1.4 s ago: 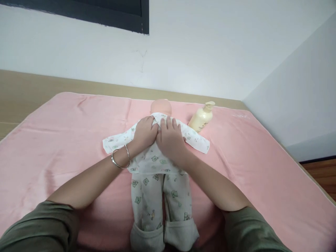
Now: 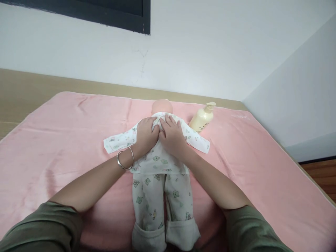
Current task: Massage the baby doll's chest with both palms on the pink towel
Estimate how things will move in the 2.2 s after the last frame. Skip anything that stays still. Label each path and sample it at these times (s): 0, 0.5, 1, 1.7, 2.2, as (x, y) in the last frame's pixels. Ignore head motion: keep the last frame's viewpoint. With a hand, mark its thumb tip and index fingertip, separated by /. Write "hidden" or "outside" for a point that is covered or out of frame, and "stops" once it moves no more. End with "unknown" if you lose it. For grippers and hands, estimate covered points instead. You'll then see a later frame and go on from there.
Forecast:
baby doll in white patterned pajamas: (162, 162) (162, 163) (162, 163) (165, 164) (169, 165)
left hand: (156, 125)/(159, 121) (156, 125)/(158, 120) (156, 125)/(159, 120) (161, 127)/(165, 119) (197, 107)/(204, 107)
right hand: (163, 129)/(159, 118) (164, 127)/(160, 116) (163, 127)/(159, 115) (172, 120)/(167, 110) (227, 95)/(222, 83)

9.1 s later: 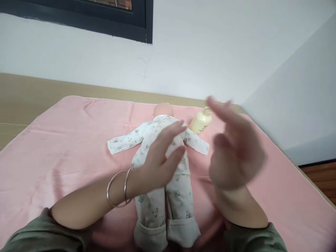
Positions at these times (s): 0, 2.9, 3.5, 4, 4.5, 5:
left hand: (181, 145)/(188, 125) (158, 128)/(160, 122) (155, 128)/(158, 120) stops

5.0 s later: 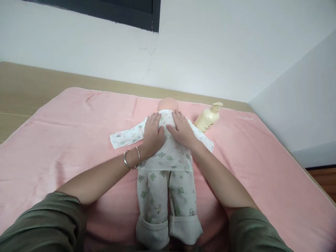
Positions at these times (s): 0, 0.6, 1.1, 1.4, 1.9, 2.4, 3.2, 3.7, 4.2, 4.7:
left hand: (161, 126)/(161, 114) (168, 129)/(170, 121) (168, 130)/(167, 118) (161, 121)/(162, 122) (163, 122)/(162, 124) (163, 124)/(163, 125) (166, 127)/(164, 123) (162, 124)/(162, 126) (161, 119)/(160, 123) (163, 122)/(163, 123)
right hand: (168, 123)/(172, 111) (172, 121)/(176, 115) (172, 121)/(176, 117) (169, 128)/(174, 118) (170, 128)/(173, 118) (170, 127)/(172, 121) (172, 122)/(170, 120) (169, 127)/(170, 119) stops

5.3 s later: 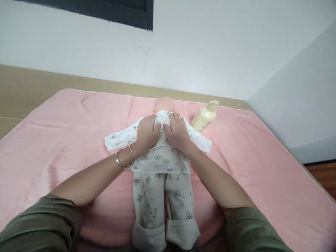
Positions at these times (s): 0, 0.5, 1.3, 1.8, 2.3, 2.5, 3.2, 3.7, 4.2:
left hand: (158, 123)/(160, 122) (158, 123)/(160, 122) (160, 125)/(159, 116) (163, 129)/(162, 118) (165, 132)/(163, 120) (155, 122)/(158, 122) stops
right hand: (166, 124)/(168, 115) (164, 124)/(169, 114) (165, 128)/(168, 117) (168, 122)/(168, 117) (169, 121)/(170, 113) (161, 131)/(164, 118) (162, 129)/(163, 118) (163, 129)/(167, 117) (165, 123)/(168, 113)

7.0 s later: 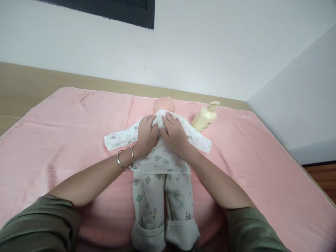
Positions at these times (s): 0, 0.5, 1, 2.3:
left hand: (155, 124)/(158, 118) (156, 122)/(160, 119) (175, 97)/(183, 101) (161, 101)/(185, 108)
right hand: (162, 126)/(161, 116) (162, 133)/(161, 120) (217, 116)/(213, 97) (200, 104)/(210, 105)

